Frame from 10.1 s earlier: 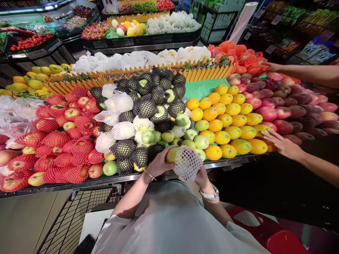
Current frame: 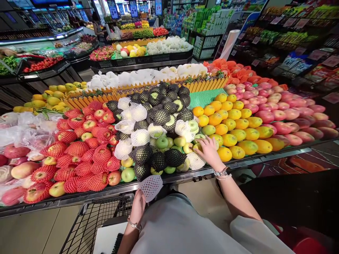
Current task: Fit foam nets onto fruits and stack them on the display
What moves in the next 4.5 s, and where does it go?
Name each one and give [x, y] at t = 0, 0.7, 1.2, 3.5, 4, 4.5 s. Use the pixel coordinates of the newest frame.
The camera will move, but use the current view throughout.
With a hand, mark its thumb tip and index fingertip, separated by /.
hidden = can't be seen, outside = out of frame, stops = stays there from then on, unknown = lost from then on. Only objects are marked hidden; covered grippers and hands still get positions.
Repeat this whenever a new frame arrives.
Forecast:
white foam net: [150, 188] [150, 187] [149, 185] hidden [163, 174] [172, 165]
green apple: [198, 147] [198, 141] [198, 139] hidden [164, 174] [173, 165]
right hand: [194, 148]/[195, 141] [183, 153]/[187, 145] [201, 141]/[192, 138] [168, 189]/[169, 189] [180, 177]/[180, 171] [187, 170]/[175, 157]

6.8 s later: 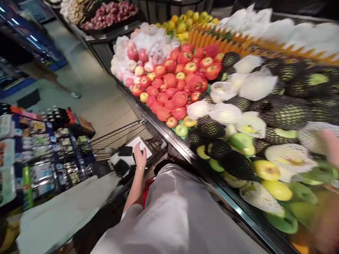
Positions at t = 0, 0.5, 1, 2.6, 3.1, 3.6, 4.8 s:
white foam net: hidden [315, 143] [330, 139] stops
green apple: hidden [314, 144] [329, 140] stops
black foam net: hidden [139, 155] [146, 142] hidden hidden [204, 160] hidden
green apple: [310, 207] [310, 207] [310, 207] [310, 207] [312, 207] [245, 167] hidden
left hand: [143, 148]/[140, 142] [141, 158]/[140, 152] [148, 142]/[147, 145] unknown

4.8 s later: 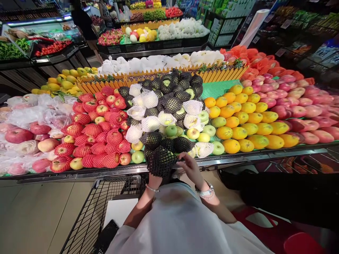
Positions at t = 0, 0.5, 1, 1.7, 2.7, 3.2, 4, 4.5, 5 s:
black foam net: hidden [164, 164] [164, 160] [160, 161] [138, 121] stops
green apple: hidden [163, 163] [164, 160] [160, 161] [138, 121] stops
black foam net: hidden hidden hidden hidden hidden outside [118, 194] [156, 164] [169, 161]
right hand: [177, 160]/[178, 160] [173, 163]/[166, 153] unknown

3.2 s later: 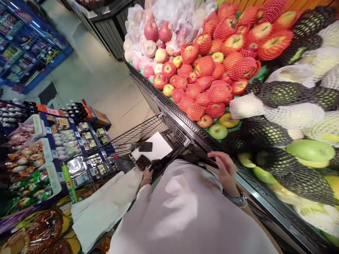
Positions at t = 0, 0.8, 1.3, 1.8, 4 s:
black foam net: [143, 163] [195, 147] [256, 165] [278, 181] outside
left hand: [156, 164]/[152, 164] [191, 144]/[195, 139] [248, 150]/[257, 142] [259, 155]/[272, 153] outside
right hand: [218, 158]/[212, 155] [229, 163]/[227, 154] [285, 183]/[277, 183] [300, 193]/[272, 176] outside

